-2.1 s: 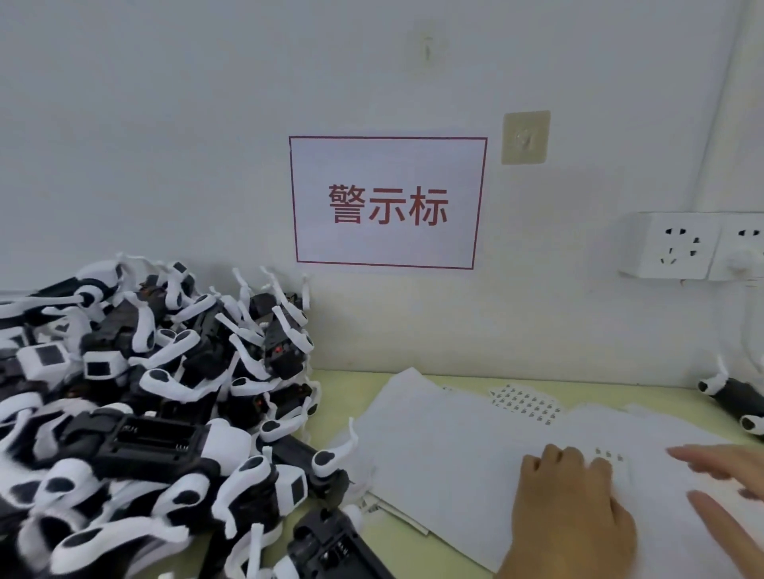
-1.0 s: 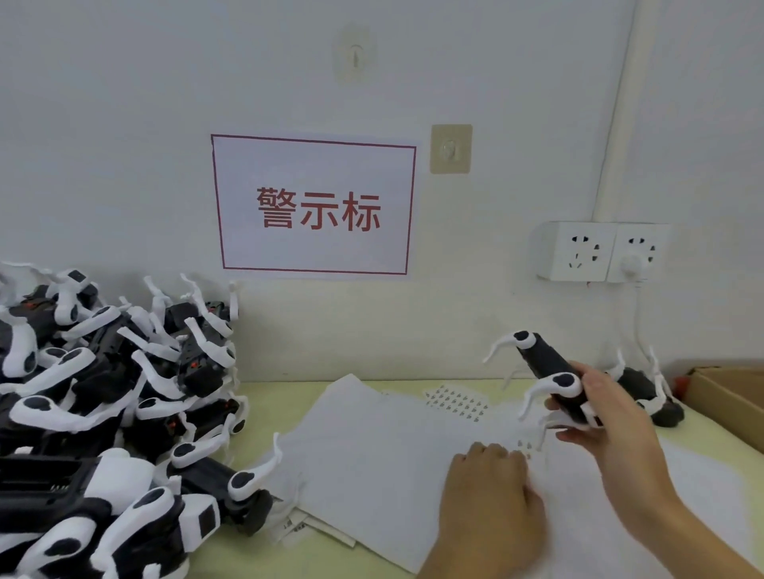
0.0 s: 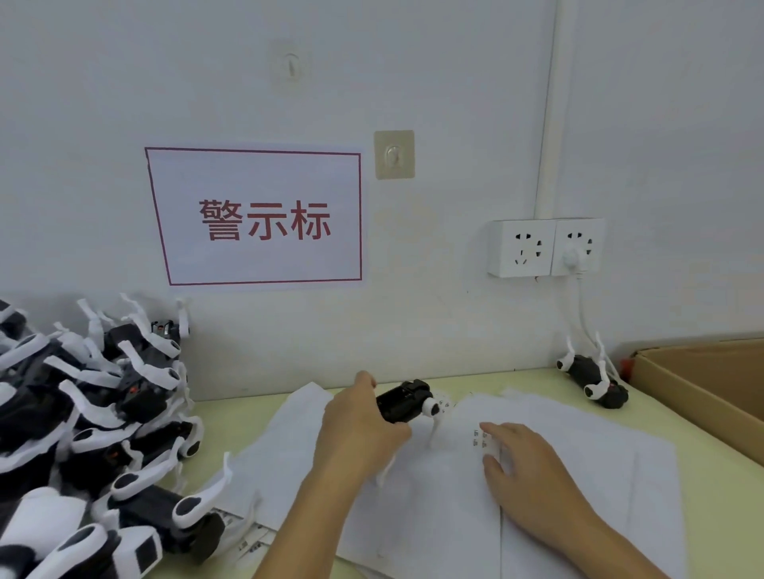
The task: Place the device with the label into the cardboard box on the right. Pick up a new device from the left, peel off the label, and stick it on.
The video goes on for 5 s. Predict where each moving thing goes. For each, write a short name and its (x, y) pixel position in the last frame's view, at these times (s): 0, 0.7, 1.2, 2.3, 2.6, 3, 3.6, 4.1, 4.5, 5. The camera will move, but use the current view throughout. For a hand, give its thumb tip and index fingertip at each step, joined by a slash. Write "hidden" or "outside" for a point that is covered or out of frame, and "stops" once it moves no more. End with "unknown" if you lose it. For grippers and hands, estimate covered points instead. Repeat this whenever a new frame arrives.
black and white toy robot dog: (392, 407) (325, 411) stops
left hand: (397, 420)/(379, 387) (488, 467)/(488, 426) (501, 461)/(467, 411) (474, 427)/(477, 420) (471, 437)/(479, 438) (461, 438)/(482, 452) (464, 440)/(484, 448) (460, 443)/(475, 449) (464, 442)/(473, 443) (468, 437)/(475, 443)
right hand: (487, 451)/(476, 418) (490, 448)/(477, 412) (507, 447)/(490, 417) (478, 443)/(470, 453) (475, 447)/(464, 454) (476, 449)/(469, 462) (475, 446)/(469, 460) (478, 449)/(480, 467) (473, 442)/(478, 464) (472, 447)/(486, 469)

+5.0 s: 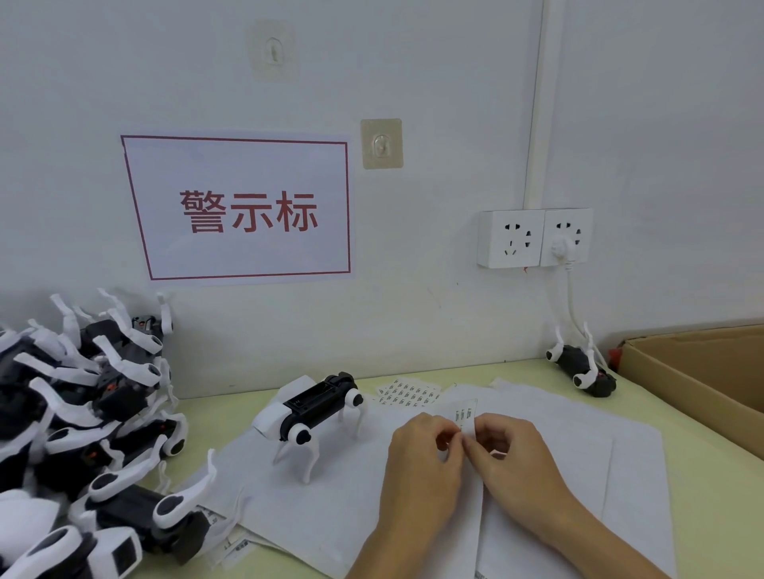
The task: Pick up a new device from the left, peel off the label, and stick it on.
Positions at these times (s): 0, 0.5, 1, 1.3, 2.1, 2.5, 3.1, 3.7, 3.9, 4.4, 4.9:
left hand: (459, 428)/(466, 434) (455, 431)/(463, 434) (458, 432)/(468, 437) (453, 432)/(467, 435) (403, 403)/(409, 413) (448, 421)/(454, 430) (460, 432)/(457, 423) (448, 429)/(459, 432) stops
right hand: (463, 438)/(476, 460) (464, 438)/(485, 460) (462, 437)/(477, 459) (460, 435)/(468, 461) (490, 423)/(487, 423) (469, 430)/(458, 445) (470, 425)/(460, 433) (476, 431)/(460, 430) (475, 432)/(458, 431) (471, 430)/(462, 433) (467, 433)/(464, 440)

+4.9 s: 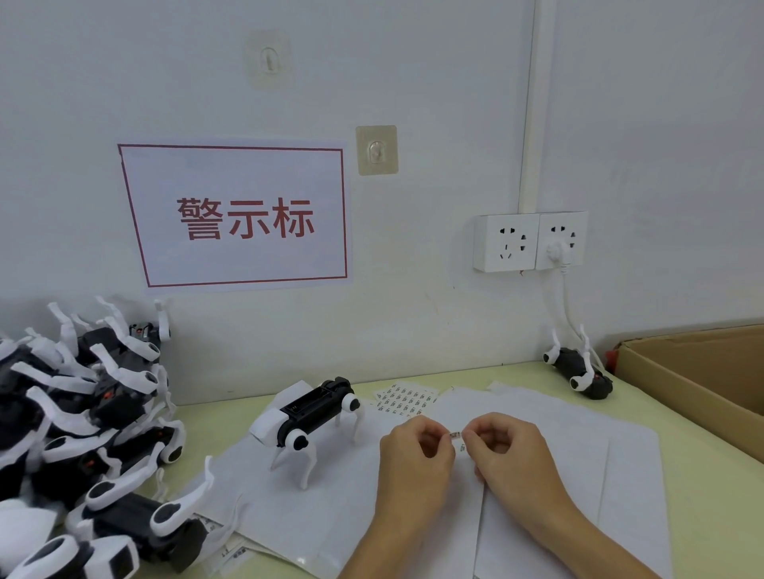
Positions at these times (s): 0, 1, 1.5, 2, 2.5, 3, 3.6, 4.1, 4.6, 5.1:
black and white toy robot dog: (310, 411) (310, 411) (308, 405) (362, 386) (425, 395) (455, 395) (449, 396) (445, 395) stops
small white warning label: (456, 435) (460, 430) (456, 436) (454, 420) (477, 352) (494, 370) (481, 375) (477, 373) (472, 370) (471, 368)
left hand: (445, 437)/(454, 441) (417, 442)/(445, 452) (339, 406)/(314, 359) (382, 391)/(359, 384) (460, 403)/(462, 333) (497, 407)/(503, 335) (495, 397)/(497, 328) (480, 390)/(493, 332) (482, 382)/(494, 330) (481, 378)/(493, 326)
right hand: (464, 437)/(461, 444) (465, 433)/(463, 442) (462, 438)/(458, 449) (464, 427)/(464, 434) (477, 351)/(488, 368) (493, 362)/(494, 376) (483, 366)/(488, 383) (479, 367)/(483, 388) (474, 365)/(480, 384) (474, 362)/(479, 382)

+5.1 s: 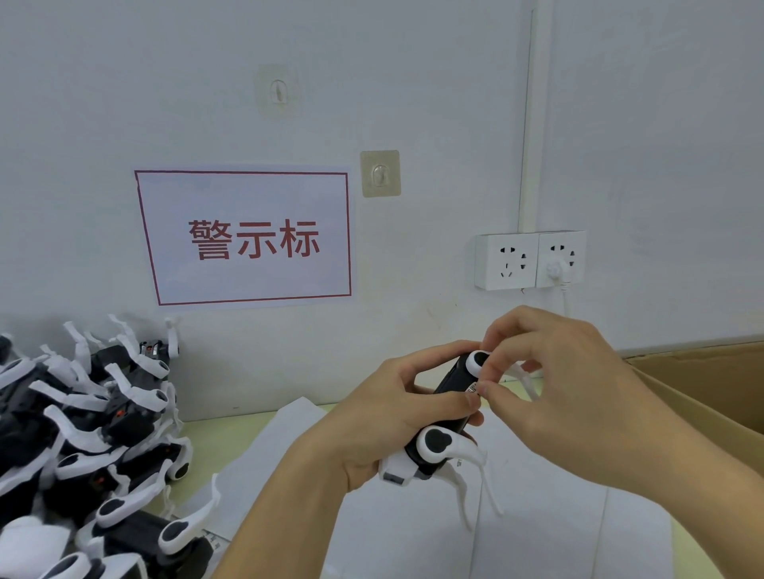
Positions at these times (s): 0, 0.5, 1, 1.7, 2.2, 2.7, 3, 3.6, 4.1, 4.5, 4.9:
black and white toy robot dog: (442, 413) (441, 412) (440, 407) (439, 405) (438, 399) (432, 400) (427, 413) (438, 367) (434, 355) (440, 367) (455, 408)
small white warning label: (472, 389) (471, 388) (469, 382) (469, 381) (465, 384) (461, 387) (459, 389) (466, 362) (459, 356) (464, 371) (478, 403)
left hand: (481, 399)/(492, 348) (478, 398)/(492, 346) (476, 389)/(490, 339) (475, 395)/(488, 335) (472, 404)/(493, 325) (460, 381)/(482, 321) (463, 391)/(490, 334) (412, 338)/(419, 336) (411, 356)/(402, 329) (418, 358)/(409, 337) (420, 365)/(418, 374)
right hand: (474, 383)/(479, 403) (473, 387)/(481, 408) (470, 380)/(476, 404) (475, 364)/(489, 380) (458, 376)/(455, 325) (481, 385)/(443, 351) (454, 385)/(431, 344) (482, 364)/(468, 340) (485, 351)/(470, 336) (490, 361)/(473, 355) (498, 396)/(469, 406)

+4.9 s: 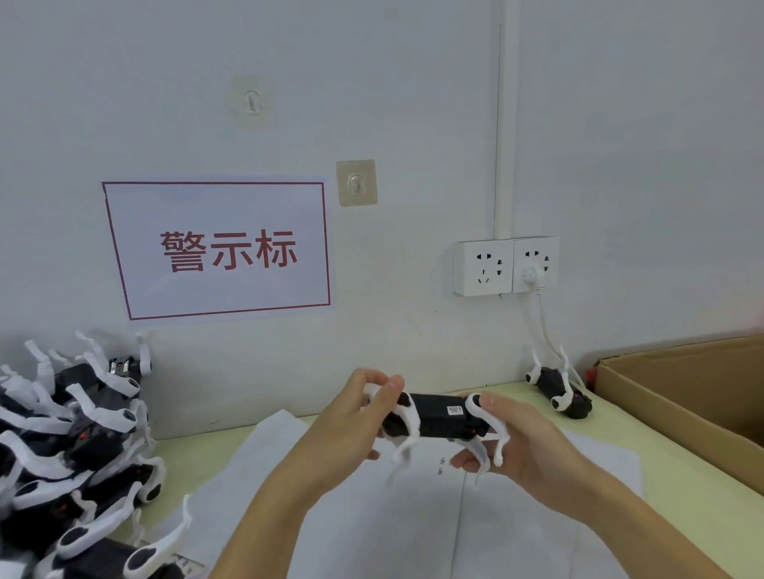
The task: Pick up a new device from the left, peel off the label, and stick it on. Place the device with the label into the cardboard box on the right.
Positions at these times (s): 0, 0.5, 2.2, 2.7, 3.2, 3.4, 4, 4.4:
black and white toy robot dog: (432, 417) (462, 441) hidden hidden hidden hidden hidden hidden
black and white toy robot dog: (113, 563) (113, 563) (113, 563) (265, 495) (377, 445) (414, 428) (417, 441) (413, 454)
white label backing sheet: (326, 518) (326, 518) (326, 518) (326, 518) (328, 512) (328, 510) (320, 528) (316, 532)
small white warning label: (455, 411) (475, 431) hidden hidden hidden hidden hidden hidden
left hand: (397, 374)/(396, 383) (381, 465)/(391, 444) unknown
right hand: (474, 403)/(447, 414) (492, 426)/(481, 445) unknown

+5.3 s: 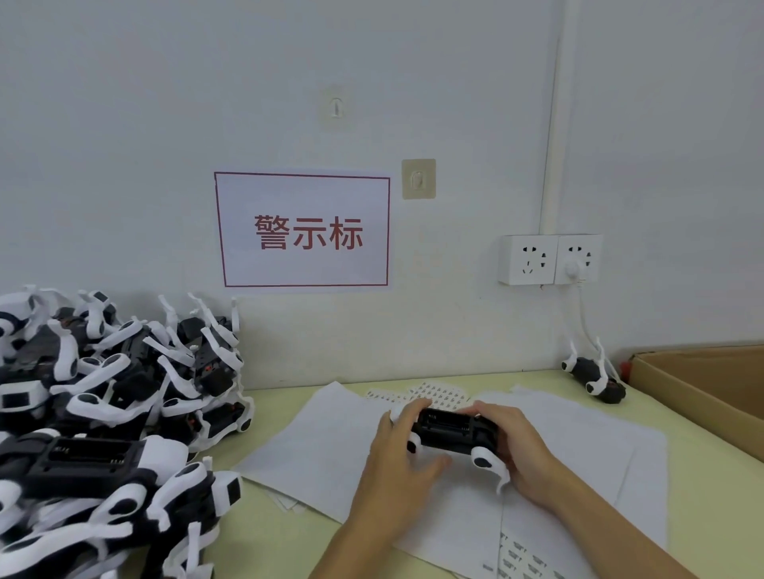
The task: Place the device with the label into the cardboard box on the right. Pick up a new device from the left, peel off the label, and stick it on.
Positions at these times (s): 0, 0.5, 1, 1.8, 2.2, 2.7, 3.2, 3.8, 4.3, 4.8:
black and white toy robot dog: (449, 431) (348, 406) (347, 398) (355, 392) stops
white label backing sheet: (378, 467) (378, 467) (378, 467) (362, 462) stops
left hand: (451, 453)/(439, 401) (354, 421)/(337, 392) (376, 438)/(356, 387) (435, 450)/(429, 469) (433, 423)/(445, 427) (447, 434)/(455, 434) (449, 427)/(453, 437) (437, 437)/(450, 444) (443, 432)/(446, 444) (443, 432)/(445, 444)
right hand: (467, 404)/(451, 420) (489, 412)/(476, 399) (497, 430)/(491, 405) (458, 442)/(447, 435) (445, 425)/(437, 430) (450, 441)/(436, 432) (446, 434)/(454, 455) (446, 436)/(454, 457) (444, 439)/(470, 462) (444, 439)/(469, 464)

